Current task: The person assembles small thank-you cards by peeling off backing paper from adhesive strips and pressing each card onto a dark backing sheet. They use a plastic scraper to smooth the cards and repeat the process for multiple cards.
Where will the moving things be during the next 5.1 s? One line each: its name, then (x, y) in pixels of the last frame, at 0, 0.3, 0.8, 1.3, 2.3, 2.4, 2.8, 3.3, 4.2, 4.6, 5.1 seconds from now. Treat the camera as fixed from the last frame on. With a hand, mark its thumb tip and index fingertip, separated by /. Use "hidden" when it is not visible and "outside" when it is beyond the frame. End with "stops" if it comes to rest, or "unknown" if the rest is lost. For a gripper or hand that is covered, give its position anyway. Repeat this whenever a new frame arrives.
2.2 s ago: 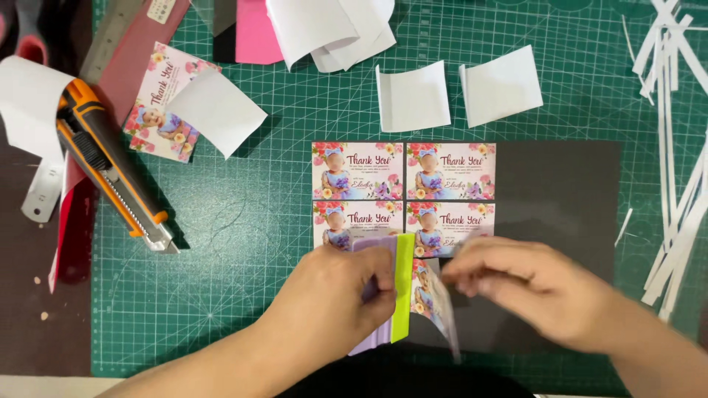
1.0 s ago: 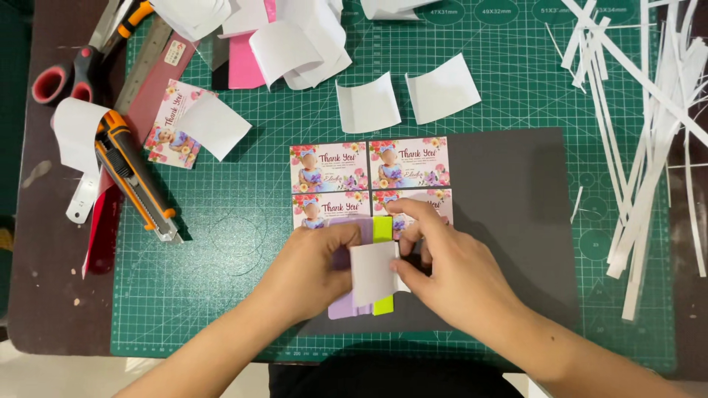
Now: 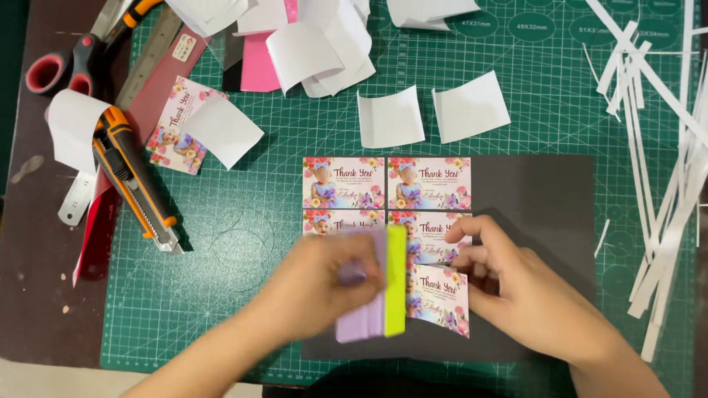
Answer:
purple scraper with neon yellow edge: (371, 284) (315, 218) (325, 230) (328, 231) (338, 241) (338, 241) (339, 240) (342, 238) (342, 233) (339, 227) (340, 227)
floral thank-you card: (429, 297) (429, 299) (436, 298) (438, 303) (442, 303) (446, 305) (449, 309) (451, 312) (447, 330) (460, 325) (446, 309)
left hand: (380, 285)/(377, 287) (321, 214)/(301, 211) (319, 222)/(305, 223) (318, 223)/(308, 222) (330, 235)/(323, 233) (328, 235)/(322, 234) (329, 234)/(325, 230) (328, 233)/(325, 228) (331, 227)/(324, 216) (332, 264)/(344, 228) (376, 306)/(383, 291)
right hand: (458, 286)/(452, 246) (486, 277)/(467, 246) (433, 314)/(445, 290) (448, 308)/(447, 283) (440, 301)/(442, 286) (437, 302)/(441, 308) (442, 309)/(447, 306) (439, 319)/(441, 325) (441, 341)/(450, 343) (456, 319)/(462, 331) (452, 321)/(464, 329)

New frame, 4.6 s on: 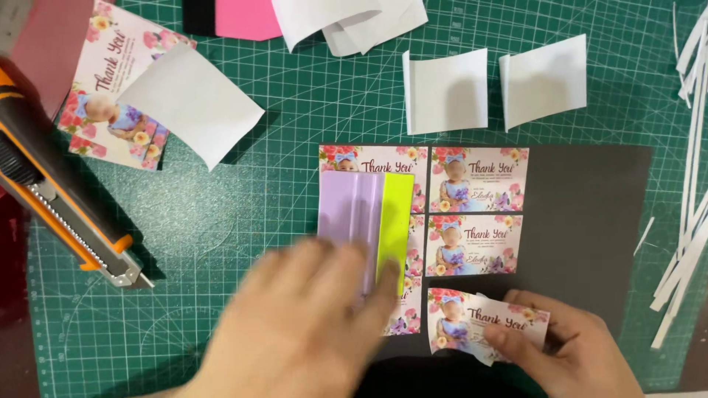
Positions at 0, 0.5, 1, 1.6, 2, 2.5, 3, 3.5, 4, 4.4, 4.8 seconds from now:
purple scraper with neon yellow edge: (364, 234) (364, 234) (364, 234) (364, 234) (372, 250) (395, 322) (394, 319) (398, 317) (425, 312) (468, 316) (475, 313)
floral thank-you card: (486, 326) (482, 320) (482, 320) (474, 310) (462, 290) (462, 292) (456, 285) (451, 285) (464, 298) stops
curled white backing paper: hidden hidden hidden hidden hidden hidden hidden hidden (539, 333) (669, 276) (653, 277)
left hand: (381, 305)/(395, 257) (421, 336)/(428, 317) (424, 330)/(424, 311) (399, 277)/(391, 209) (396, 258)/(355, 211) (422, 321)/(427, 292) (419, 320)/(424, 289) (423, 312)/(427, 287) (459, 302)/(459, 280) (511, 307)/(506, 288) (512, 301)/(511, 282)
right hand: (487, 324)/(490, 335) (480, 325)/(491, 332) (479, 325)/(491, 332) (478, 312)/(514, 346) (477, 316)/(466, 299) (483, 338)/(489, 337) (486, 320)/(502, 335) (494, 346)/(500, 286) (547, 349)/(563, 288) (675, 317)/(692, 272) (666, 314)/(690, 265)

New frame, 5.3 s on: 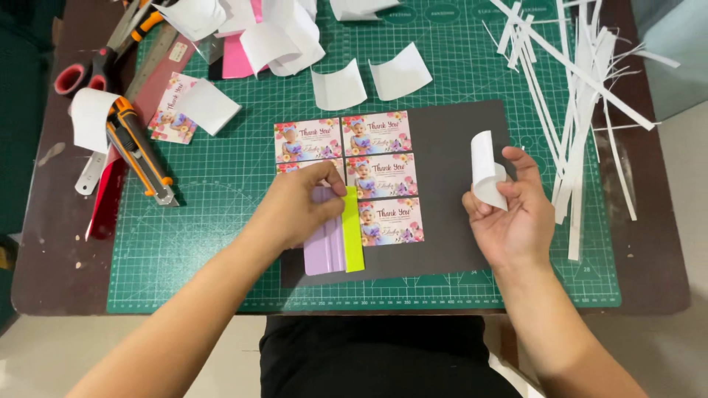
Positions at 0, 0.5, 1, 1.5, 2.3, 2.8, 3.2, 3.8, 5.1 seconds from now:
purple scraper with neon yellow edge: (333, 230) (79, 76) (104, 155) (177, 176) stops
floral thank-you card: (177, 108) (174, 109) (171, 109) (149, 18) (383, 115) (376, 133) (374, 127) (363, 117) (379, 138)
curled white backing paper: (487, 170) (336, 148) (263, 94) stops
left hand: (342, 208)/(340, 197) (19, 37)/(15, 5) (97, 128)/(96, 103) (146, 94)/(150, 93) (377, 135)/(386, 122) (371, 142)/(379, 131) (370, 147)/(368, 137) (220, 90)/(208, 57) (374, 155)/(374, 140)
right hand: (500, 190)/(508, 151) (351, 149)/(360, 165) (160, 111)/(178, 71) outside (393, 128)/(392, 134) (381, 141)/(379, 152) (397, 150)/(393, 158) (404, 127)/(398, 132) (390, 154)/(391, 167)

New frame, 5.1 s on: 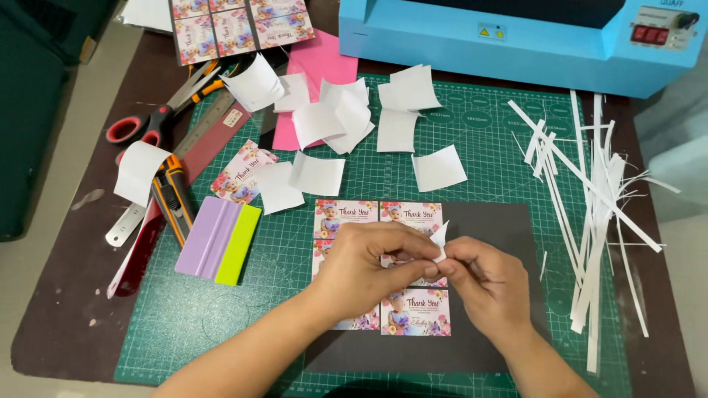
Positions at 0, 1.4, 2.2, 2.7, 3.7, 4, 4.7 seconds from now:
purple scraper with neon yellow edge: (218, 240) (218, 240) (218, 240) (218, 240) (218, 240) (218, 240) (357, 252)
floral thank-you card: (435, 245) (434, 249) (433, 243) (415, 275) (465, 256) (529, 225) (493, 232)
left hand: (437, 269)/(438, 255) (435, 269)/(434, 267) (432, 268)/(433, 267) (423, 247)/(422, 259) (395, 224)/(397, 222) (259, 239)/(218, 186) (361, 220)/(366, 218)
right hand: (443, 261)/(438, 269) (441, 271)/(438, 274) (437, 273)/(435, 274) (433, 273)/(437, 254) (484, 246)/(488, 235) (536, 211)/(534, 199) (476, 224)/(489, 232)

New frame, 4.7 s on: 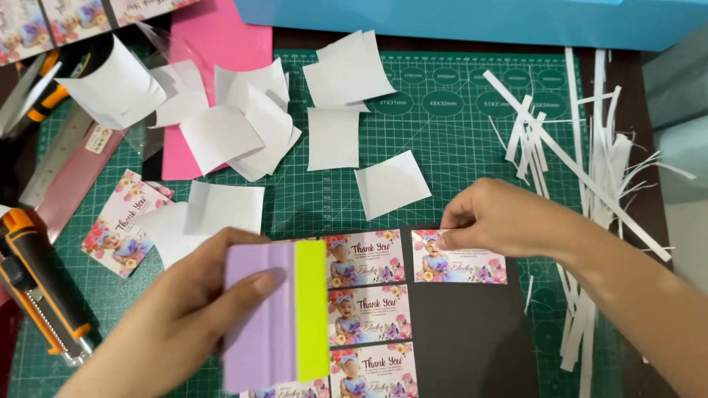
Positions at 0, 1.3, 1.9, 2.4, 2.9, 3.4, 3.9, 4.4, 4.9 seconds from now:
purple scraper with neon yellow edge: (277, 315) (395, 265) (408, 268) (431, 264) (487, 262) (428, 266) (280, 229) outside outside
floral thank-you card: (459, 256) (441, 260) (445, 251) (452, 243) stops
floral thank-you card: (125, 222) (125, 222) (125, 222) (125, 222) (125, 222) (125, 222) (125, 222) (115, 217) (141, 197)
curled white backing paper: hidden hidden (472, 252) (526, 218) (556, 172) (509, 189) (488, 162) (455, 171) (455, 171)
left hand: (272, 279)/(285, 267) (392, 246)/(377, 224) (404, 242)/(386, 224) (423, 238)/(408, 218) (477, 240)/(462, 215) (423, 246)/(403, 217) (240, 191)/(236, 163) outside outside
right hand: (437, 245)/(454, 257) (467, 197)/(438, 238) (468, 240)/(473, 214) (564, 206)/(575, 175) (558, 194)/(547, 172) (541, 191)/(554, 168) (525, 172)/(538, 147) (145, 263)/(85, 224) (145, 240)/(102, 198)

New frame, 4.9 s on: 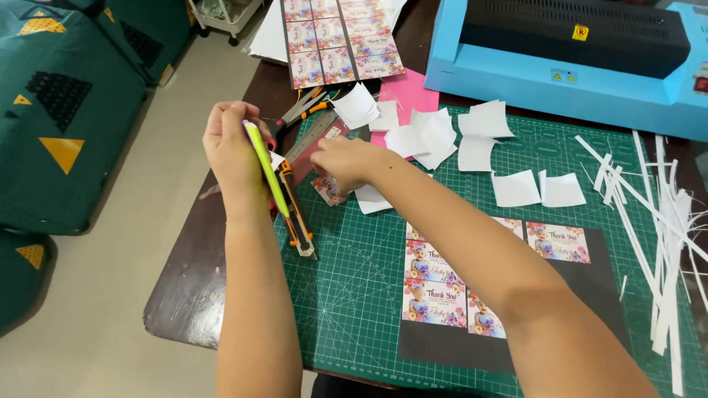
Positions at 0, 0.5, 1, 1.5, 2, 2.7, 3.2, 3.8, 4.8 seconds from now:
purple scraper with neon yellow edge: (264, 168) (277, 172) (467, 255) (517, 297) (505, 291) (504, 290) (504, 289) (533, 288) (545, 293)
floral thank-you card: (331, 182) (330, 172) (507, 203) (557, 230) (555, 245) (553, 257) (547, 258) (538, 232) (541, 232)
left hand: (240, 103)/(251, 112) (247, 105)/(262, 115) (500, 200)/(516, 185) (564, 253)/(575, 246) (564, 262)/(566, 255) (568, 265)/(571, 260) (569, 268)/(573, 265) (579, 257)/(587, 249) (589, 262)/(586, 254)
right hand: (340, 204)/(323, 172) (315, 160)/(307, 157) (519, 187)/(541, 199) (558, 243)/(568, 237) (554, 262)/(560, 255) (558, 266)/(562, 261) (560, 269)/(564, 264) (569, 274)/(574, 260) (577, 265)/(576, 260)

